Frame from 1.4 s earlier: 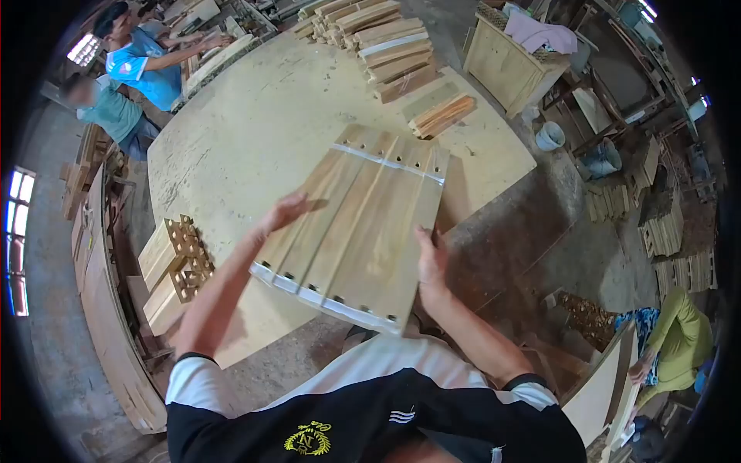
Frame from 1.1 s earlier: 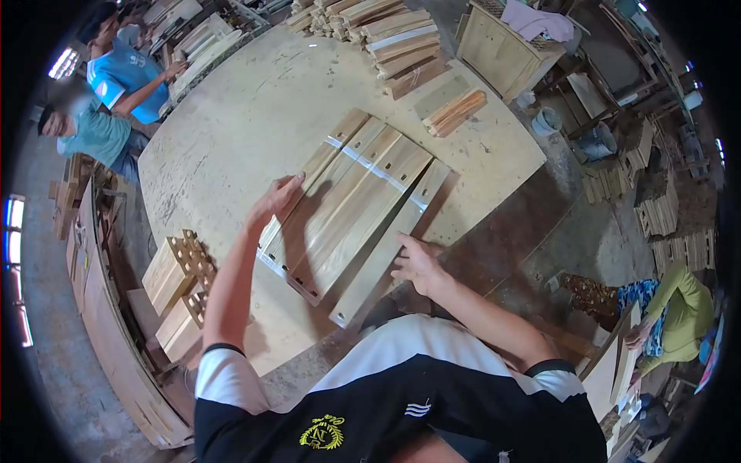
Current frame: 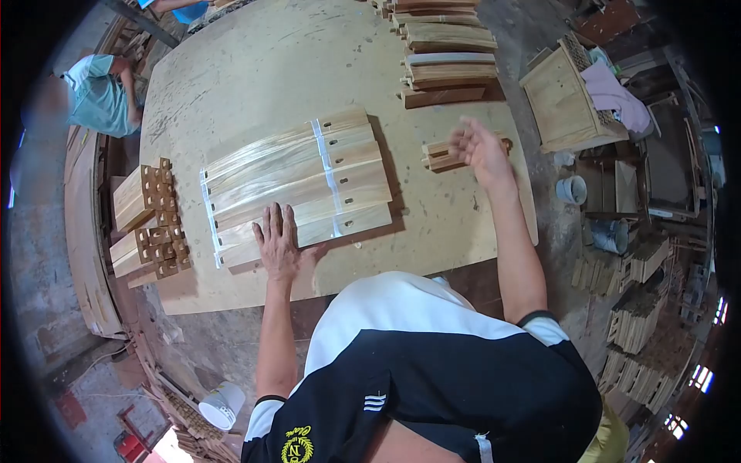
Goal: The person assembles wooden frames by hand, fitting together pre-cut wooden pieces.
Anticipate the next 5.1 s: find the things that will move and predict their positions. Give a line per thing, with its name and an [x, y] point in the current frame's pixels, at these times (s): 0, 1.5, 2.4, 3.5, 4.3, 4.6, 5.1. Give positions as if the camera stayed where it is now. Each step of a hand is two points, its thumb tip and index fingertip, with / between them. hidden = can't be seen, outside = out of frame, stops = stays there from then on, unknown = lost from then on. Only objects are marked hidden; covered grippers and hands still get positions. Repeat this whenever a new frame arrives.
long mortised wooden rail: [310, 234] [294, 239] stops
pair of short wooden slats: hidden [387, 211] [327, 208] [324, 235] stops
thick tenoned wooden crosspiece: hidden hidden hidden hidden [146, 285] [152, 286] [193, 289]
left hand: [322, 243]/[286, 205] [356, 155]/[381, 157] [342, 220]/[325, 205] [200, 308]/[198, 303] [206, 330]/[207, 327] [185, 312]/[192, 303] [179, 296]/[187, 281]
right hand: [474, 121]/[461, 121] [411, 215]/[405, 216] [357, 229]/[347, 213] [247, 290]/[251, 287] [162, 285]/[148, 270] [171, 292]/[166, 275] [220, 315]/[225, 299]

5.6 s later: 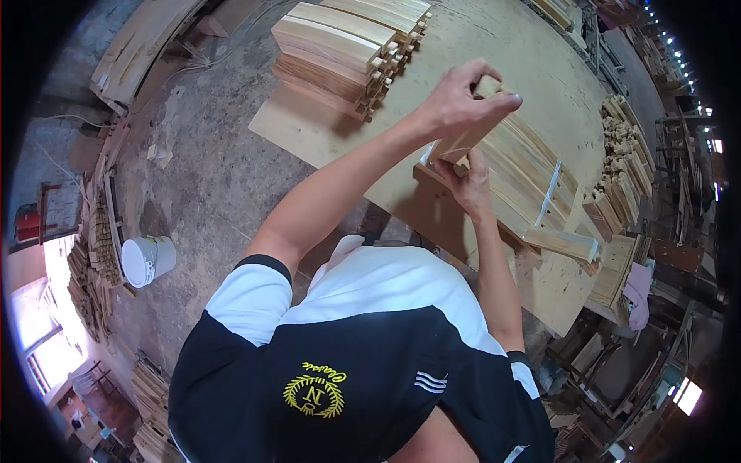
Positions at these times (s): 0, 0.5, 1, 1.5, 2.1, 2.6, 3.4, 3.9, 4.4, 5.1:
long mortised wooden rail: [496, 218] [496, 218] [496, 218] [496, 218] [496, 218] [496, 218] [496, 218] [496, 218] [534, 240] [575, 84]
long mortised wooden rail: [502, 201] [502, 201] [502, 201] [502, 201] [561, 180] [573, 185] [616, 239] [609, 258] [612, 347] [629, 139]
pair of short wooden slats: [562, 243] [562, 243] [562, 243] [562, 243] [562, 243] [562, 243] [562, 243] [562, 243] [583, 296] [618, 131]
thick tenoned wooden crosspiece: [467, 125] [480, 147] [467, 140] [451, 152] [451, 152] [451, 152] [451, 152] [476, 180] [510, 222] [528, 44]
left hand: [509, 104]/[496, 87] [512, 153]/[502, 133] [494, 141]/[486, 116] [429, 119]/[433, 125] [443, 89]/[465, 110] [482, 89]/[499, 73] [495, 130]/[501, 101] [594, 227]/[570, 159] [523, 317]/[521, 272] [538, 102]/[533, 72]
right hand: [438, 164]/[451, 146] [435, 170]/[447, 152] [433, 168]/[449, 146] [557, 277]/[557, 275] [624, 258]/[611, 245] [640, 273]/[634, 256] [620, 277]/[618, 263] [622, 275]/[616, 259] [581, 349]/[590, 320] [589, 268]/[588, 272]

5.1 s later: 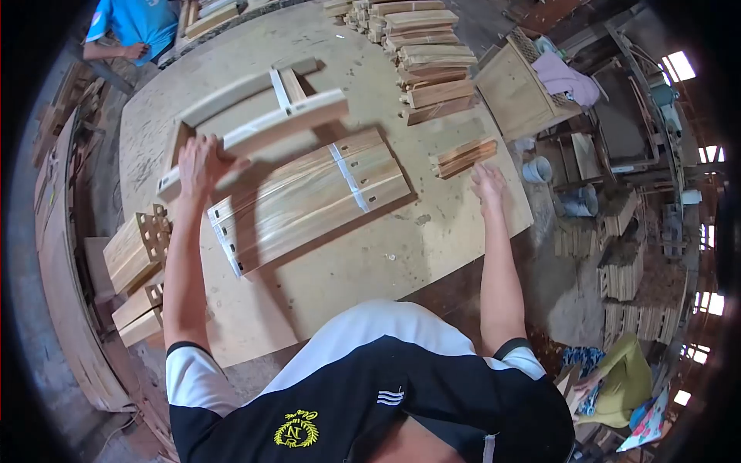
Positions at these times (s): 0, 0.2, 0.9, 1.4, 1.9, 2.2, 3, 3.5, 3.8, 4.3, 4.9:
long mortised wooden rail: [245, 89] [235, 54] hidden hidden hidden hidden hidden hidden hidden hidden hidden
long mortised wooden rail: [257, 134] [238, 98] [238, 98] hidden hidden hidden hidden hidden hidden hidden hidden
pair of short wooden slats: [288, 88] [268, 63] [268, 63] hidden hidden hidden hidden hidden hidden hidden hidden
thick tenoned wooden crosspiece: [179, 147] [182, 106] hidden hidden hidden hidden hidden hidden hidden hidden hidden
pair of short wooden slats: hidden hidden [446, 121] [406, 173] [367, 187] [389, 199] [372, 225] stops
thick tenoned wooden crosspiece: hidden hidden hidden hidden hidden hidden hidden [170, 357] [165, 359] [191, 364] [214, 327]
left hand: [243, 160]/[213, 147] [281, 127]/[252, 108] [323, 173]/[311, 163] [432, 175]/[412, 144] [396, 189]/[375, 168] [423, 207]/[390, 205] [377, 272]/[323, 233] [238, 348]/[237, 343] [199, 360]/[201, 348] [203, 350]/[205, 344] [233, 329]/[221, 305]
right hand: [477, 165]/[482, 164] [463, 139]/[471, 138] [422, 138]/[419, 129] [433, 172]/[445, 163] [388, 215]/[385, 201] [394, 223]/[391, 209] [394, 235]/[397, 222] [220, 342]/[208, 329] [196, 345]/[176, 327] [231, 354]/[220, 336] [263, 344]/[251, 309]

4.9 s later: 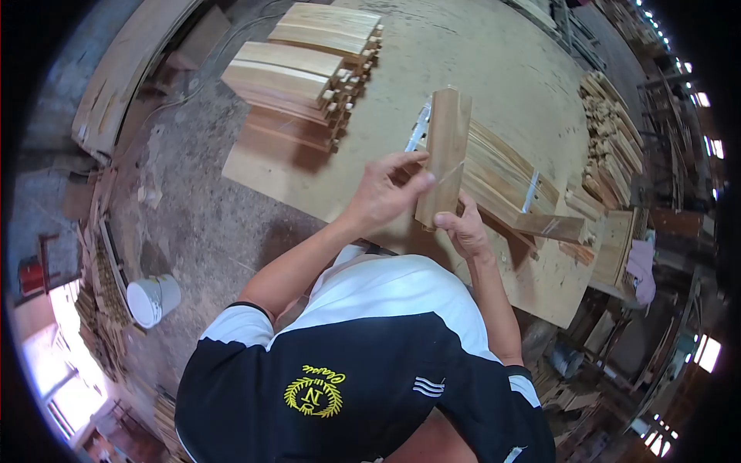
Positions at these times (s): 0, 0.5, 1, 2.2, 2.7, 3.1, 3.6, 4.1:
thick tenoned wooden crosspiece: [443, 160] [439, 158] [453, 118] [446, 130] [446, 119] [447, 130] [440, 134] [412, 144]
left hand: [431, 180]/[424, 153] [459, 131]/[457, 131] [472, 116]/[471, 87] [442, 139]/[454, 105] [416, 127]/[422, 104] [404, 150]/[404, 124] [450, 149]/[435, 115] [436, 166]/[422, 139]
right hand: [435, 219]/[431, 184] [421, 216]/[419, 180] [422, 156]/[435, 132] [417, 167]/[430, 142] [466, 139]/[482, 115] [446, 141]/[467, 113] [423, 149]/[457, 115] [440, 205]/[459, 171]

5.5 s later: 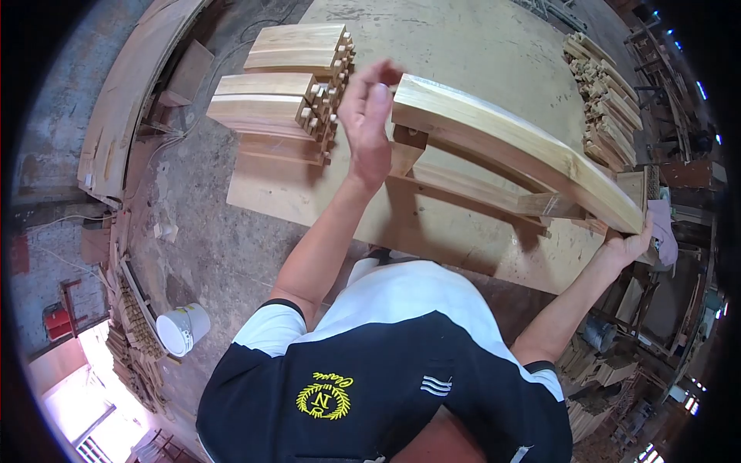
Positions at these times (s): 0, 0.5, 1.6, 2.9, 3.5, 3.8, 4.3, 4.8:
long mortised wooden rail: [523, 145] [522, 162] [542, 189] [495, 55] [484, 45] stops
long mortised wooden rail: [491, 148] [491, 148] [491, 148] [491, 148] [476, 203] [475, 208] [460, 205] [460, 205]
long mortised wooden rail: [495, 135] [495, 135] [495, 135] [495, 135] [478, 185] [477, 190] [462, 184] [462, 184]
pair of short wooden slats: [591, 171] [591, 171] [591, 171] [591, 171] [593, 175] [609, 216] [595, 226] [562, 204]
left hand: [375, 85]/[393, 63] [401, 112]/[396, 83] [561, 215]/[507, 156] [507, 77]/[487, 47] [486, 216]/[497, 169] [489, 227]/[495, 172] [601, 223]/[587, 182] [587, 190]/[572, 184]
right hand: [651, 214]/[644, 204] [635, 214]/[637, 211] [624, 226]/[616, 215] [601, 196]/[601, 199] [598, 179]/[591, 174] [612, 240]/[600, 201] [599, 241]/[596, 215] [548, 216]/[550, 206]

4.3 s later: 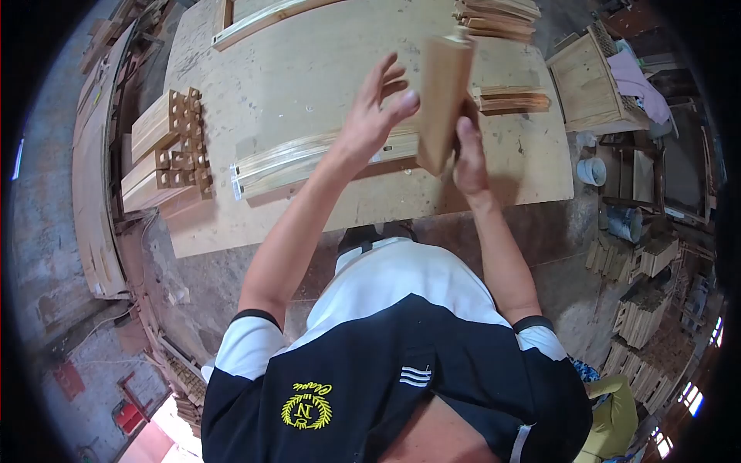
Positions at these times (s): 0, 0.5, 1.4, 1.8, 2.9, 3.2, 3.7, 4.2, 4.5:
pair of short wooden slats: [443, 104] [379, 108] [371, 126] [388, 115] [358, 144] stops
thick tenoned wooden crosspiece: hidden hidden hidden [173, 233] [169, 227] [175, 218] [192, 224] [200, 176] [203, 164]
left hand: [420, 96]/[397, 61] [382, 72]/[375, 78] [402, 118]/[376, 115] [407, 124]/[388, 111] [217, 263]/[217, 258] [200, 245]/[204, 241] [177, 220]/[185, 207] [161, 149]/[174, 145] [165, 159]/[178, 159]
right hand: [462, 118]/[450, 89] [393, 129]/[392, 115] [400, 144]/[395, 128] [404, 150]/[397, 135] [199, 227]/[195, 204] [199, 221]/[201, 199] [222, 246]/[217, 210] [226, 197]/[222, 177] [232, 195]/[230, 179]

